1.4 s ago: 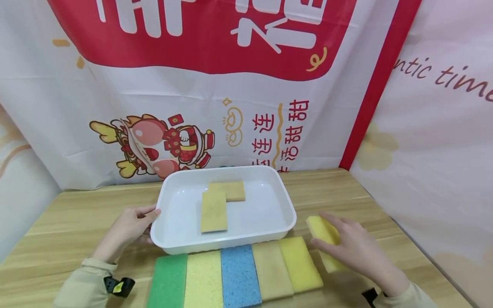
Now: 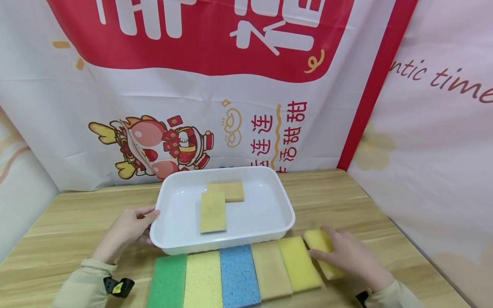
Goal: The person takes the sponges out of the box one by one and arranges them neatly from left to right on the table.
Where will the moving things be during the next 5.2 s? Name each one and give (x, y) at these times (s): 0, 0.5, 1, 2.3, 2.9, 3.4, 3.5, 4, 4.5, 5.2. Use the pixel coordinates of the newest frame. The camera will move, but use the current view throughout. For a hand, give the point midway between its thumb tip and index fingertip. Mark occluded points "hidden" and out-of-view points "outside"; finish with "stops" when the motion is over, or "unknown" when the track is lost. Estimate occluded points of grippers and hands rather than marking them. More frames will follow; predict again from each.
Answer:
bright yellow sponge: (322, 253) (321, 255) (322, 258) (324, 259) (323, 264) stops
right hand: (311, 239) (309, 240) (312, 239) (313, 239) (317, 233) (303, 217) (295, 213) (246, 189) (214, 176) (195, 199)

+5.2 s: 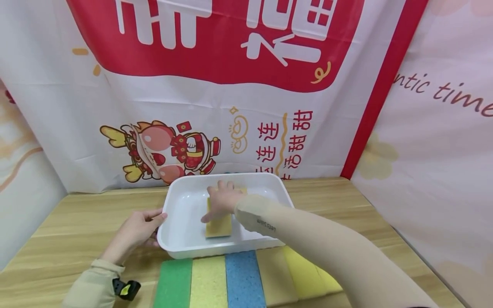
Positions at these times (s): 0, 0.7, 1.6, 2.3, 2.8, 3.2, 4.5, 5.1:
right hand: (202, 203) (204, 207) (204, 214) stops

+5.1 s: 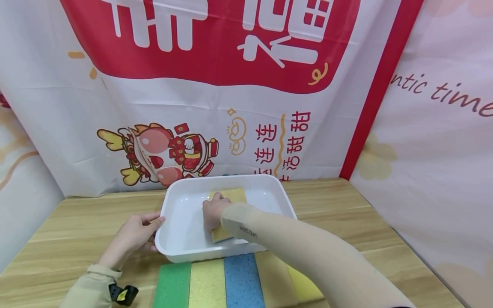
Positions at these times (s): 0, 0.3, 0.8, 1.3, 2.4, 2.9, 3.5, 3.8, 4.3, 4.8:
tan sponge: (221, 223) (221, 223) (225, 216) (239, 208) (270, 204) (297, 216) (330, 234) (346, 244) (354, 255) (356, 264)
right hand: (204, 218) (205, 217) (211, 211) (221, 201) (251, 191) (275, 200) (309, 217) (323, 227) (330, 238) (331, 246)

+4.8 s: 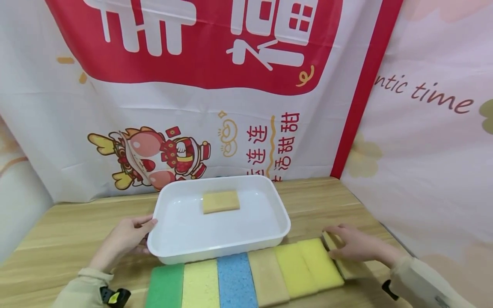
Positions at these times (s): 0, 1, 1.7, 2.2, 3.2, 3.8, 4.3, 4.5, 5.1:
right hand: (322, 242) (322, 244) (319, 239) (321, 240) (309, 212) (253, 206) (220, 202) (214, 201) (210, 204)

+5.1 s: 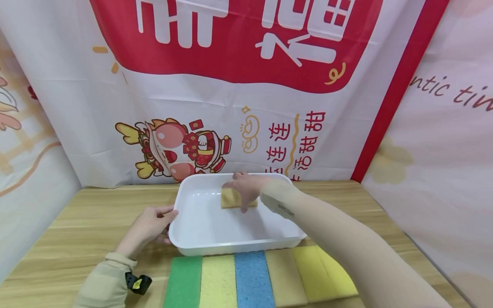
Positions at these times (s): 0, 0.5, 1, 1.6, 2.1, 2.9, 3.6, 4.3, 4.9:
tan sponge: (236, 198) (237, 199) (237, 201) (238, 207) (238, 207) stops
right hand: (229, 199) (228, 203) (229, 204) (231, 208) (230, 209) (230, 208) stops

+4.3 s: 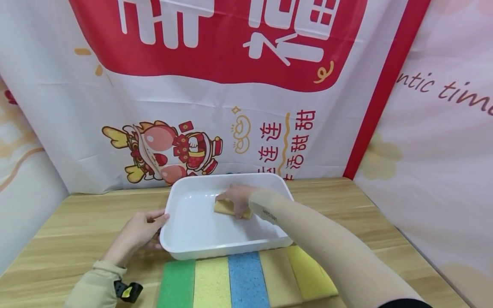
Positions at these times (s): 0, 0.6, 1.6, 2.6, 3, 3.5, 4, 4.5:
tan sponge: (232, 208) (234, 209) (253, 199) (272, 201) (283, 204) (305, 211) (330, 222) (343, 234)
right hand: (224, 209) (227, 209) (241, 198) (261, 196) (273, 200) (294, 207) (321, 218) (332, 227)

